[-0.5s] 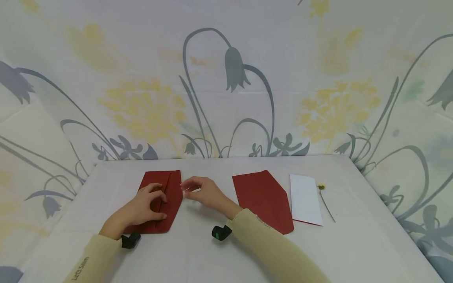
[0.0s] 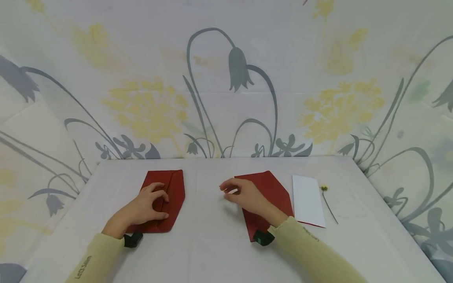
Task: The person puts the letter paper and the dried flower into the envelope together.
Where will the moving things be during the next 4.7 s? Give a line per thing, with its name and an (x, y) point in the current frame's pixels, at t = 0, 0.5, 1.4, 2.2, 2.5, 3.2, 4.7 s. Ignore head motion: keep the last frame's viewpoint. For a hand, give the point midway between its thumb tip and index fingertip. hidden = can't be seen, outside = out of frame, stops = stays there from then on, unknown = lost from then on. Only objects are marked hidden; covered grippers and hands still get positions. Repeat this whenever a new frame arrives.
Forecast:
red envelope: (265, 203) (265, 203) (265, 203) (263, 206) (258, 205) (249, 206) (249, 207)
left hand: (171, 208) (171, 208) (173, 209) (172, 206) (184, 195) (235, 207) (254, 214)
right hand: (225, 191) (270, 199) (293, 217) (282, 225) (277, 226) (268, 229) (268, 229)

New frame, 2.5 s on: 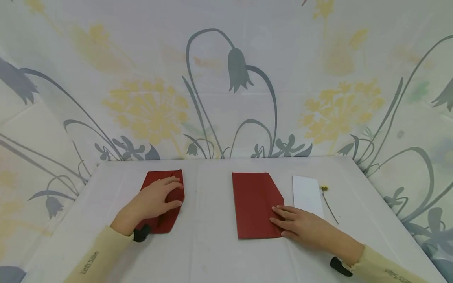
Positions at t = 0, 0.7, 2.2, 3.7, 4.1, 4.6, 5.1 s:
red envelope: (258, 205) (250, 207) stops
left hand: (184, 196) (235, 208) (254, 215) (256, 213) (256, 210) stops
right hand: (277, 227) (269, 229) stops

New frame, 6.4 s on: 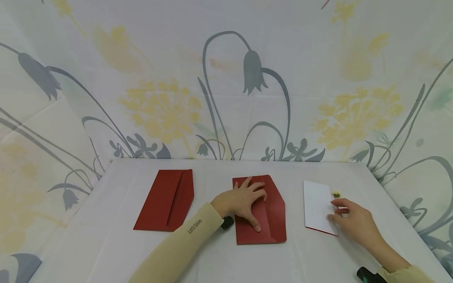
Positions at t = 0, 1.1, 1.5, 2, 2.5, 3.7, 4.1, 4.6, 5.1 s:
folded white letter paper: (320, 208) (319, 208) (319, 208) (318, 207) (318, 207) (322, 204) (313, 200) (299, 201) (289, 204)
right hand: (330, 209) (326, 208) (325, 211) (324, 208) (325, 205) (328, 202) (320, 199) (307, 200) (298, 204)

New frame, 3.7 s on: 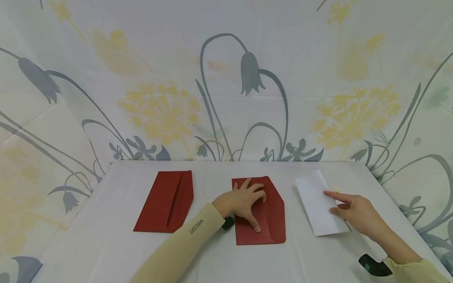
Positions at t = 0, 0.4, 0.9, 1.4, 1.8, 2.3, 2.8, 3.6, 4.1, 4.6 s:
folded white letter paper: (321, 204) (312, 200) (297, 200) (287, 203) (283, 206) (281, 211) (279, 212) (277, 209) (275, 210) (273, 209)
right hand: (327, 202) (319, 198) (306, 199) (297, 203) (292, 206) (288, 209) (287, 212) (281, 208) (277, 209) (272, 208)

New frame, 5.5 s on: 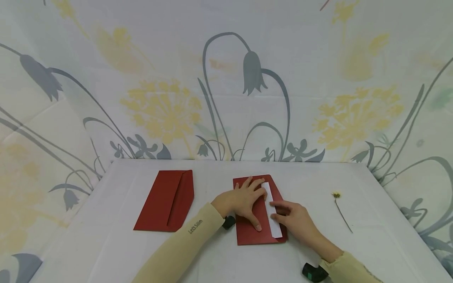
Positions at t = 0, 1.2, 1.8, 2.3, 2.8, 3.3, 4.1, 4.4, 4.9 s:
right hand: (272, 208) (276, 210) (274, 209) (270, 209) (268, 207) (267, 205) (280, 207) (295, 205) (332, 198)

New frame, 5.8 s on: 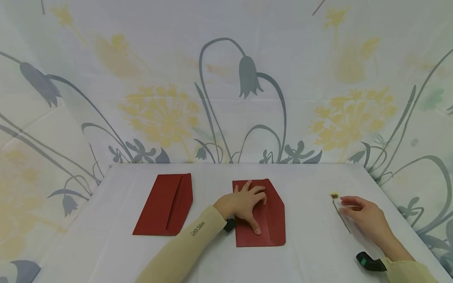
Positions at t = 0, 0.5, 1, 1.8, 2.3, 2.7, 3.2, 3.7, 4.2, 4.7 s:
yellow dried flower: (339, 214) (339, 213) (337, 210) (341, 207) (341, 207) (340, 208) (326, 208) (308, 208) (287, 207) (274, 206)
right hand: (341, 203) (336, 206) (336, 205) (339, 204) (340, 203) (338, 203) (321, 203) (303, 204) (286, 202) (273, 200)

